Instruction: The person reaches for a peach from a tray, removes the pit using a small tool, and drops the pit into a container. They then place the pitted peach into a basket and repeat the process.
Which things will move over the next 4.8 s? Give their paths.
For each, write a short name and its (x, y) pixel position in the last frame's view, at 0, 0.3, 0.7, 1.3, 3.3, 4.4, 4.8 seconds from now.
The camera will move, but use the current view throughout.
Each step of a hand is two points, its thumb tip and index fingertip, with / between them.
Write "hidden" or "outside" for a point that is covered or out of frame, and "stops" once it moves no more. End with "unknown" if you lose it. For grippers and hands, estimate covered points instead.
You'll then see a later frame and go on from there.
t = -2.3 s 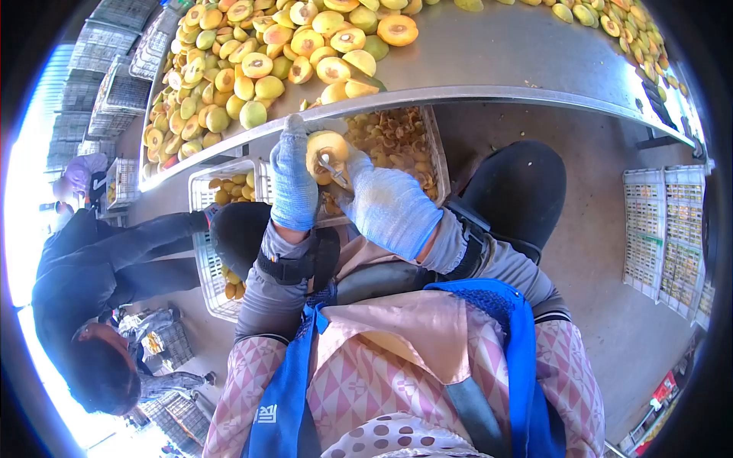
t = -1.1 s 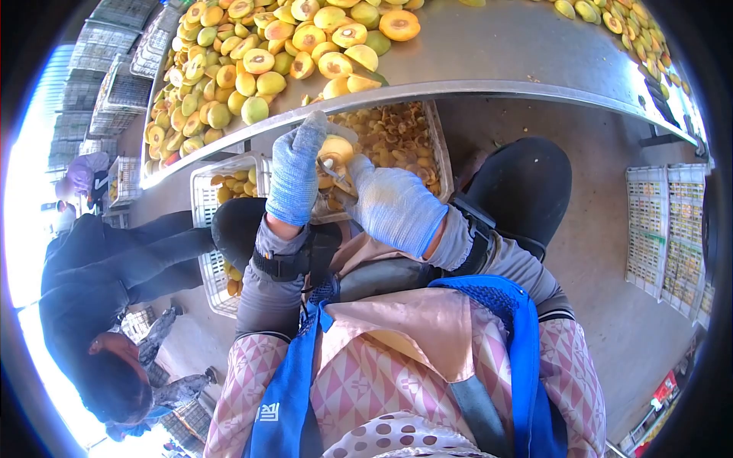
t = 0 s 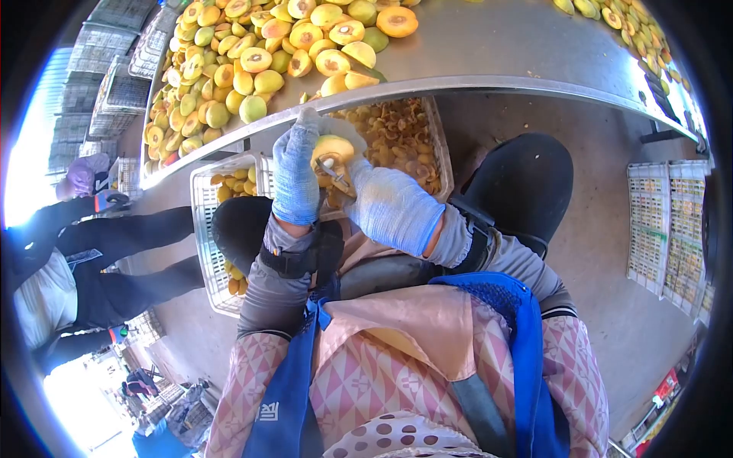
pitting tool with wooden handle: (338, 177) (339, 179) (338, 181) (337, 181) (332, 191) (339, 138) (350, 135)
yellow peach half: (332, 152) (333, 150) (331, 153) (335, 150) (186, 204) hidden hidden
greenish-yellow peach half: (252, 109) (252, 109) (252, 109) (252, 109) (252, 109) (287, 118) (322, 134)
left hand: (304, 112)/(337, 124) (312, 114)/(334, 125) (307, 119)/(328, 131) (309, 111)/(328, 131) (184, 195)/(180, 184) (269, 110)/(286, 90) (294, 120)/(312, 99)
right hand: (346, 200)/(352, 170) (349, 195)/(355, 178) (337, 200)/(347, 185) (329, 205)/(326, 194) (332, 206)/(345, 194) (328, 161)/(345, 145) (338, 154)/(354, 132)

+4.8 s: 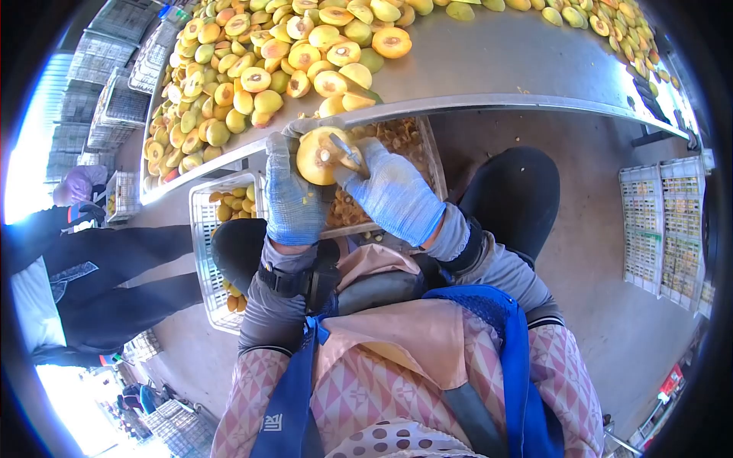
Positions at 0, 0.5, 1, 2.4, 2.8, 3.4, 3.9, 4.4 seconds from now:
pitting tool with wooden handle: (349, 156) (364, 153) (343, 159) (340, 187) (339, 190) (341, 192) (328, 187) (329, 191)
greenish-yellow peach half: (323, 156) (341, 165) (318, 153) (336, 166) (338, 167) (340, 169) (319, 167) (323, 171)
left hand: (296, 142)/(313, 122) (336, 171)/(335, 132) (331, 150)/(320, 126) (300, 134)/(337, 145) (311, 135)/(343, 150) (315, 136)/(342, 149) (286, 139)/(308, 138) (300, 141)/(321, 144)
right hand: (338, 174)/(352, 153) (348, 167)/(355, 136) (346, 181)/(362, 163) (340, 210)/(340, 195) (340, 220)/(337, 196) (336, 218)/(333, 204) (342, 211)/(348, 189) (351, 213)/(351, 189)

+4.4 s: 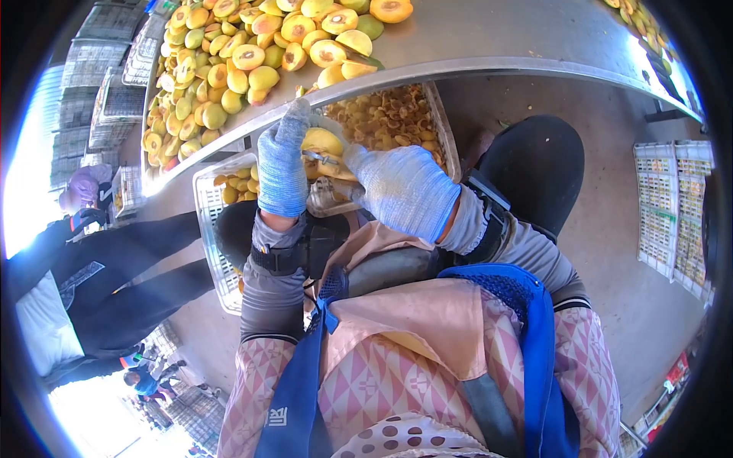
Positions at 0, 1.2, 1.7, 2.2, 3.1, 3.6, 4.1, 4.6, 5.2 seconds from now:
pitting tool with wooden handle: (330, 166) (339, 177) (332, 167) (352, 150) (381, 90) (394, 99) (350, 137) (347, 144) (347, 166)
greenish-yellow peach half: (322, 144) (251, 153) hidden hidden hidden hidden hidden hidden hidden
yellow peach half: (328, 53) (328, 53) (328, 53) (328, 53) (320, 67) (343, 113) (315, 130) (334, 130) (337, 144)
left hand: (293, 113)/(318, 115) (208, 144)/(235, 128) (224, 175)/(230, 163) (327, 128)/(335, 121) (305, 62)/(322, 66) (334, 133)/(321, 83) (313, 124)/(307, 96) (316, 119)/(322, 100) (319, 119)/(339, 116)
right hand: (356, 189)/(355, 162) (355, 199)/(357, 171) (344, 186)/(358, 165) (380, 158)/(376, 138) (372, 111)/(371, 98) (365, 111)/(357, 103) (347, 158)/(359, 127) (345, 174)/(360, 147) (348, 187)/(359, 163)

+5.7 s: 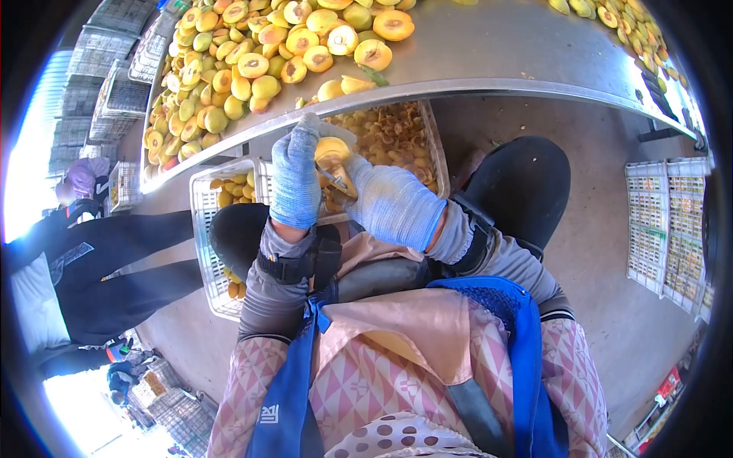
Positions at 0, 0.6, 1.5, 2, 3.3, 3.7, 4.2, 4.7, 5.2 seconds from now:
pitting tool with wooden handle: (337, 179) (339, 182) (333, 175) (335, 169) (338, 166) (306, 182) (321, 187) (326, 162) (329, 176)
yellow peach half: (331, 155) (332, 155) (321, 150) (324, 151) (178, 217) (270, 179) (292, 170) (306, 159) (215, 184)
left hand: (302, 123)/(333, 133) (301, 128)/(330, 132) (302, 134)/(312, 130) (300, 130)/(320, 128) (157, 197)/(180, 193) (217, 163)/(256, 152) (252, 147)/(276, 134) (270, 144)/(302, 135) (184, 173)/(204, 162)
right hand: (340, 202)/(348, 177) (336, 205)/(334, 190) (331, 194)/(339, 171) (334, 184)/(335, 177) (341, 186)/(351, 167) (307, 209)/(310, 181) (331, 206)/(338, 181) (317, 189)/(321, 156) (333, 195)/(342, 173)

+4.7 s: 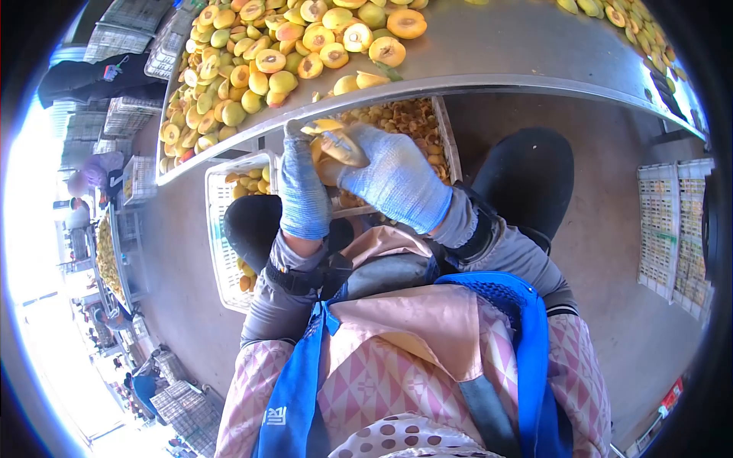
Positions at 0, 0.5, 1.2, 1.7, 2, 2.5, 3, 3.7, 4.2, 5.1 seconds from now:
pitting tool with wooden handle: (341, 147) (344, 162) (356, 167) (379, 146) (377, 134) (367, 117) (363, 114) (353, 135) (353, 151) (354, 161)
yellow peach half: (322, 147) (232, 170) hidden hidden hidden hidden hidden hidden hidden hidden
yellow peach half: (346, 85) (346, 85) (346, 85) (343, 76) (344, 78) (325, 100) (347, 135) (334, 127) (342, 136) (341, 145)
left hand: (288, 130)/(319, 124) (203, 157)/(222, 148) (341, 153)/(340, 142) (348, 87)/(346, 73) (345, 81)/(344, 65) (301, 82)/(327, 80) (333, 105)/(351, 105) (329, 115)/(327, 97) (335, 121)/(337, 109) (309, 110)/(349, 126)
right hand: (332, 172)/(337, 141) (347, 181)/(357, 160) (368, 181)/(377, 167) (388, 163)/(400, 148) (381, 152)/(395, 134) (362, 137)/(378, 125) (357, 130)/(365, 98) (349, 153)/(369, 136) (347, 167)/(366, 151) (345, 183)/(348, 152)

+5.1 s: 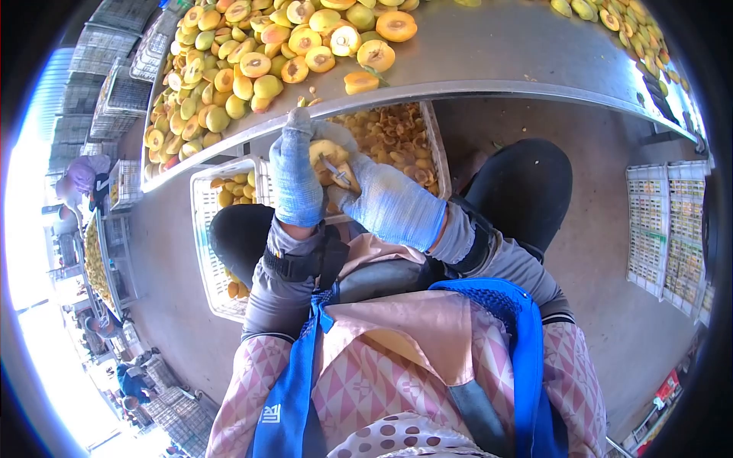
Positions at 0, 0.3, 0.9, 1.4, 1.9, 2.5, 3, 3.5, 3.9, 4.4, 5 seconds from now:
pitting tool with wooden handle: (341, 175) (340, 177) (343, 182) (340, 176) (349, 168) (353, 178) (355, 150) (354, 120) (343, 133) (343, 149) (343, 159)
yellow peach half: (321, 60) (321, 60) (321, 60) (321, 60) (321, 60) (321, 60) (320, 58) (322, 110) (330, 121) (335, 132) (338, 140)
left hand: (294, 122)/(336, 137) (291, 120)/(336, 133) (315, 125)/(345, 144) (314, 125)/(337, 132) (294, 124)/(322, 119) (187, 200)/(184, 201) (321, 62)/(308, 45) (324, 101)/(325, 82) (343, 134)/(312, 94) (313, 113)/(340, 110) (335, 129)/(339, 119)
right hand: (333, 199)/(335, 165) (326, 203)/(327, 172) (330, 203)/(324, 196) (332, 191)/(333, 173) (342, 180)/(336, 189) (359, 191)/(368, 166) (353, 166)/(371, 147) (344, 138)/(362, 124) (332, 151)/(344, 142) (336, 166)/(348, 144) (333, 181)/(339, 151)

